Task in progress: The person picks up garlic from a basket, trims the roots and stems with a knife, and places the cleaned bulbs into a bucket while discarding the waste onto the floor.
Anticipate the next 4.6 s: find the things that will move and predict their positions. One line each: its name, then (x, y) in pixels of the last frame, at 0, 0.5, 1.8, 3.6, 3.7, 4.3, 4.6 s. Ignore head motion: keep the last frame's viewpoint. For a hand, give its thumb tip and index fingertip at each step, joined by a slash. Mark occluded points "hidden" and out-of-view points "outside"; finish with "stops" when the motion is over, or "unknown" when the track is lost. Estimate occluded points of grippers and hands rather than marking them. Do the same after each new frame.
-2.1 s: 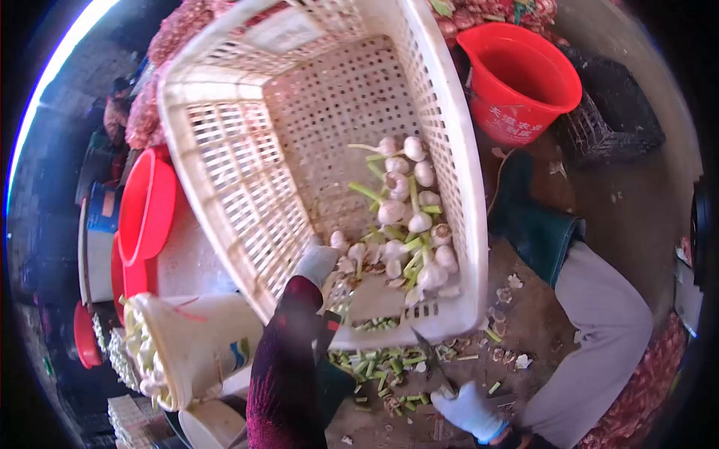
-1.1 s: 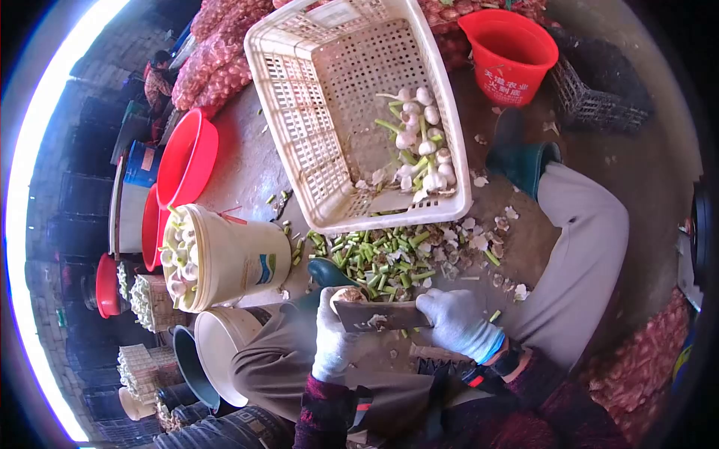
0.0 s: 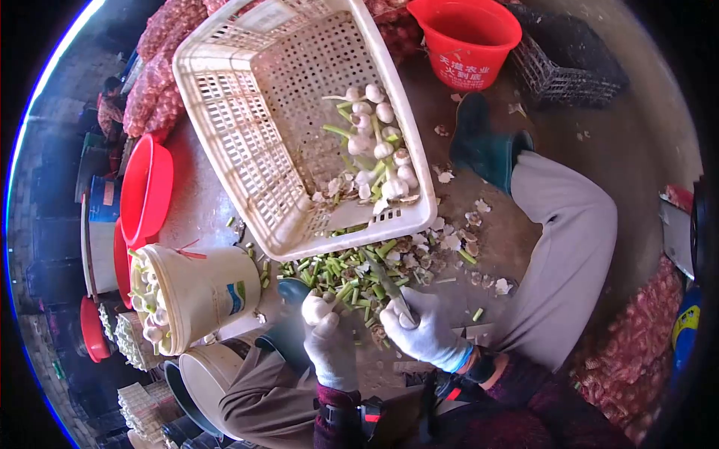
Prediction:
cleaver knife: (388, 283) (390, 284) (358, 343) (385, 271) (395, 271) (438, 235) (414, 247)
garlic bulb: (317, 310) (208, 381) hidden hidden hidden hidden hidden
garlic bulb: hidden hidden (319, 327) (162, 323) hidden hidden hidden
left hand: (336, 316)/(317, 292) (209, 393)/(200, 378) (346, 343)/(324, 316) (158, 327)/(150, 313) (157, 311)/(148, 305) (376, 164)/(382, 150) (355, 221)/(345, 187)
right hand: (389, 313)/(400, 316) (403, 315)/(407, 309) (401, 345)/(405, 335) (395, 301)/(410, 300) (398, 300)/(409, 305) (426, 271)/(440, 276) (427, 283)/(431, 284)

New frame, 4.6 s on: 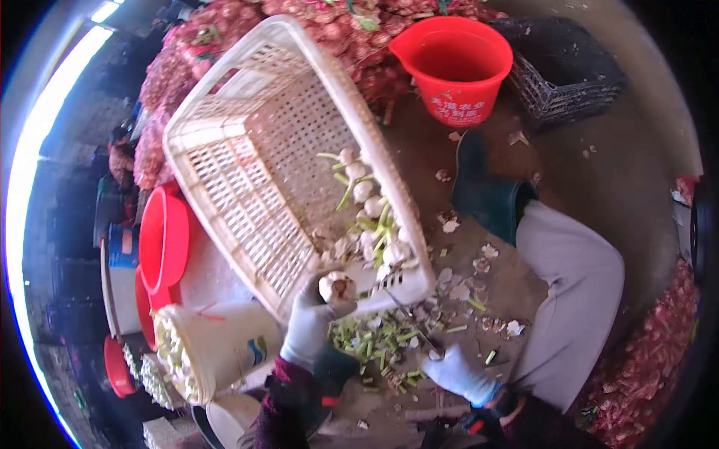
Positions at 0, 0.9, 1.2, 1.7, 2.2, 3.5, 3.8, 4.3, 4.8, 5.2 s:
cleaver knife: (411, 320) (374, 391) (383, 384) (381, 346) (395, 343) (382, 337) (368, 394) (392, 370) (370, 402) (374, 394)
garlic bulb: (336, 287) (340, 389) (345, 395) (337, 369) (226, 431) hidden hidden hidden hidden hidden
garlic bulb: hidden hidden hidden hidden hidden (318, 307) (331, 386) (357, 405) (341, 393) (347, 386)
left hand: (351, 305)/(340, 271) (353, 397)/(341, 382) (352, 396)/(346, 389) (333, 372)/(337, 352) (224, 431)/(219, 423) (326, 316)/(323, 297) (340, 394)/(333, 379) (361, 415)/(357, 394) (341, 391)/(341, 387) (356, 393)/(349, 385)
right hand: (424, 354)/(429, 354) (412, 380)/(407, 377) (417, 373)/(412, 369) (397, 370)/(401, 370) (408, 371)/(416, 369) (408, 357)/(415, 354) (417, 387)/(413, 384) (425, 369)/(424, 364) (409, 395)/(408, 385) (412, 381)/(408, 375)

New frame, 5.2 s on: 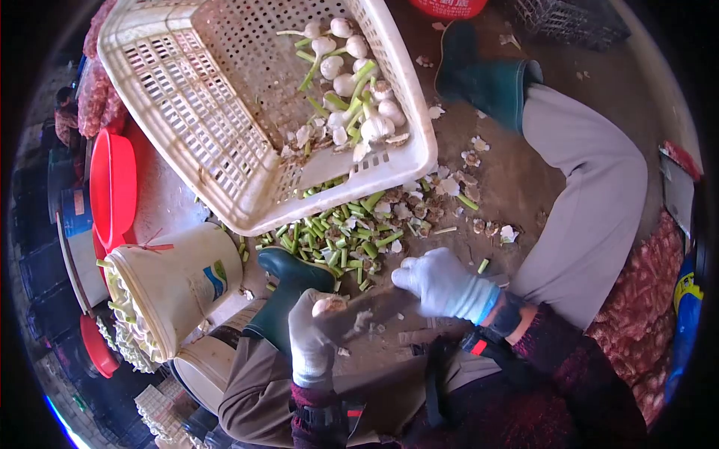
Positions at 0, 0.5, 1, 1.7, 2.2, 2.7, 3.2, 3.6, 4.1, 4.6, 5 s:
cleaver knife: (365, 314) (378, 254) (397, 244) (393, 239) (464, 196) (480, 183) (469, 171) (486, 155) (383, 346) (367, 345) (376, 254)
garlic bulb: (329, 308) (315, 314) (361, 257) (337, 274) outside hidden hidden hidden hidden hidden hidden
garlic bulb: hidden hidden hidden hidden hidden hidden hidden (437, 227) (341, 369) (328, 339) (291, 363)
left hand: (343, 316)/(332, 306) (341, 333)/(325, 308) (363, 272)/(341, 242) (315, 290)/(334, 271) outside (298, 102)/(299, 94) (320, 121)/(320, 121) (426, 306)/(409, 271) (381, 394)/(325, 335) (354, 346)/(317, 324) (328, 373)/(271, 326)
right hand: (412, 293)/(406, 284) (402, 300)/(399, 289) (412, 277)/(414, 270) (417, 279)/(421, 268) (441, 251)/(441, 262) (458, 242)/(462, 248) (443, 230)/(446, 234) (462, 207)/(442, 218) (428, 349)/(433, 330) (417, 320)/(414, 315) (428, 278)/(426, 269)

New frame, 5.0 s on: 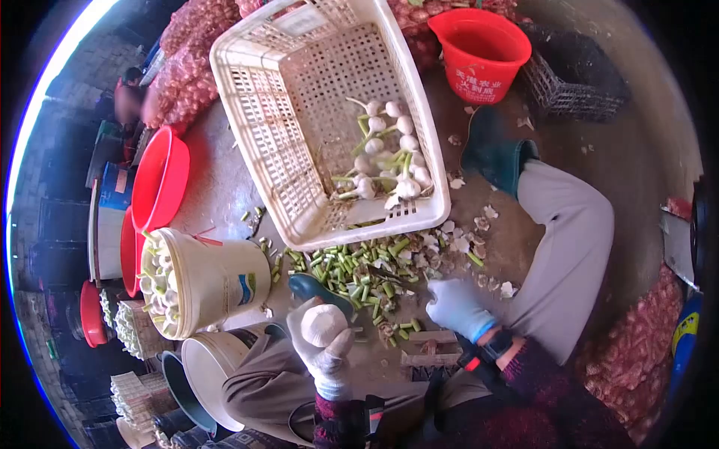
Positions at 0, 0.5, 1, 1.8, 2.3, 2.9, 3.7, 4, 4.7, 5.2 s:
cleaver knife: (395, 280) (420, 257) (408, 265) (429, 247) (431, 240) (375, 332) (418, 255) (422, 261) (408, 254) (460, 242)
garlic bulb: (324, 324) (358, 271) (204, 316) hidden hidden hidden hidden hidden hidden hidden
garlic bulb: hidden hidden hidden (364, 183) (365, 181) (339, 314) (358, 269) (288, 262) hidden hidden
left hand: (352, 332)/(314, 298) (356, 276)/(358, 256) (197, 312)/(204, 307) (359, 190)/(355, 180) (379, 192)/(369, 176) (356, 324)/(338, 301) (372, 280)/(357, 258) (301, 276)/(288, 254) (272, 180)/(273, 168) (363, 158)/(359, 158)
right hand: (433, 303)/(433, 297) (418, 286)/(427, 289) (419, 302)/(427, 304) (432, 276)/(443, 281) (438, 270)/(444, 271) (423, 320)/(417, 317) (414, 288)/(416, 291) (425, 296)/(432, 299) (409, 281)/(418, 285) (445, 284)/(455, 286)

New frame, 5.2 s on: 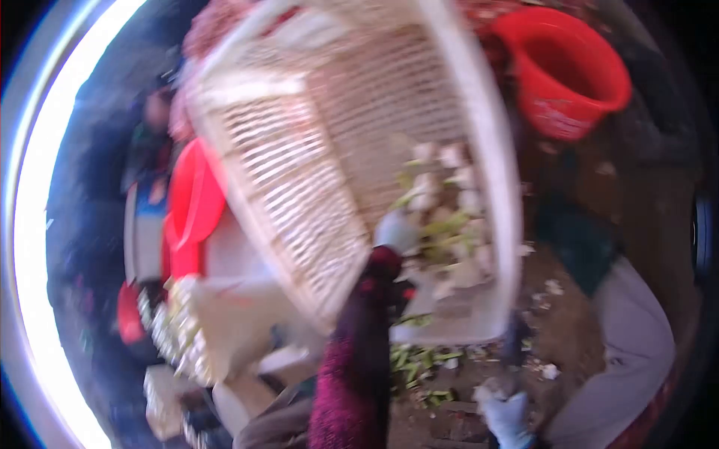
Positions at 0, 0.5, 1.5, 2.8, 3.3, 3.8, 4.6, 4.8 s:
cleaver knife: (512, 348) (461, 405) (439, 383) (456, 350) (498, 352) (487, 362) (408, 424) (437, 385)
garlic bulb: hidden (358, 399) outside hidden hidden hidden hidden hidden
garlic bulb: hidden hidden hidden hidden hidden (374, 265) (376, 419) (372, 441)
left hand: (414, 214)/(409, 211) (376, 415)/(363, 383) outside/(355, 443) (173, 303)/(175, 291) (410, 238)/(415, 219) (385, 286)/(379, 249) (390, 426)/(376, 410) outside/(372, 428)
right hand: (483, 394)/(492, 400) (462, 427)/(470, 426) (463, 407)/(463, 398) (453, 388)/(466, 388) (481, 389)/(488, 392) (479, 397)/(484, 399) (450, 423)/(449, 420) (468, 400)/(469, 395)

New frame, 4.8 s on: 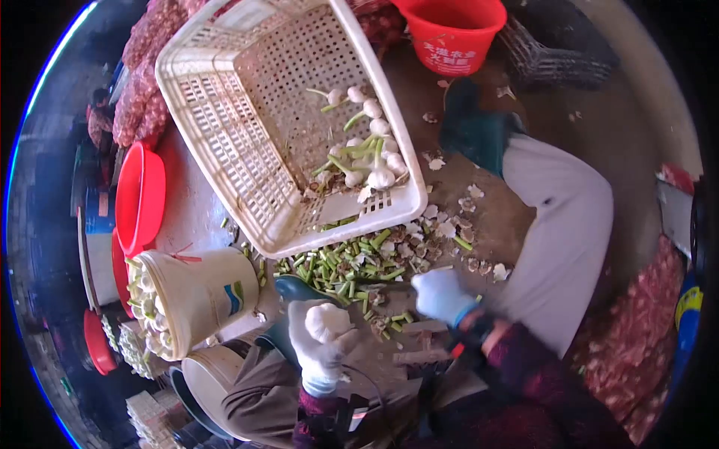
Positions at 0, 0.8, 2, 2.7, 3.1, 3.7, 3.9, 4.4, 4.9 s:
cleaver knife: (384, 287) (398, 252) (425, 223) (354, 332) (380, 281) (381, 276) (391, 256) (381, 253) (430, 217)
garlic bulb: (326, 322) (231, 287) hidden hidden hidden hidden hidden hidden hidden
garlic bulb: hidden hidden (332, 150) (311, 318) (321, 322) (304, 280) (176, 314) hidden hidden
left hand: (354, 330)/(322, 307) (237, 294)/(220, 274) (338, 152)/(331, 150) (323, 319)/(310, 311) (345, 323)/(319, 304) (306, 296)/(298, 260) (184, 313)/(176, 303) (156, 249)/(154, 236) (353, 142)/(348, 139)
right hand: (420, 296)/(420, 292) (407, 295)/(421, 295) (419, 249)/(427, 253) (402, 328)/(400, 319) (415, 297)/(415, 290) (397, 311)/(402, 309) (404, 293)/(414, 289) (390, 285)/(395, 279) (421, 250)/(428, 251)

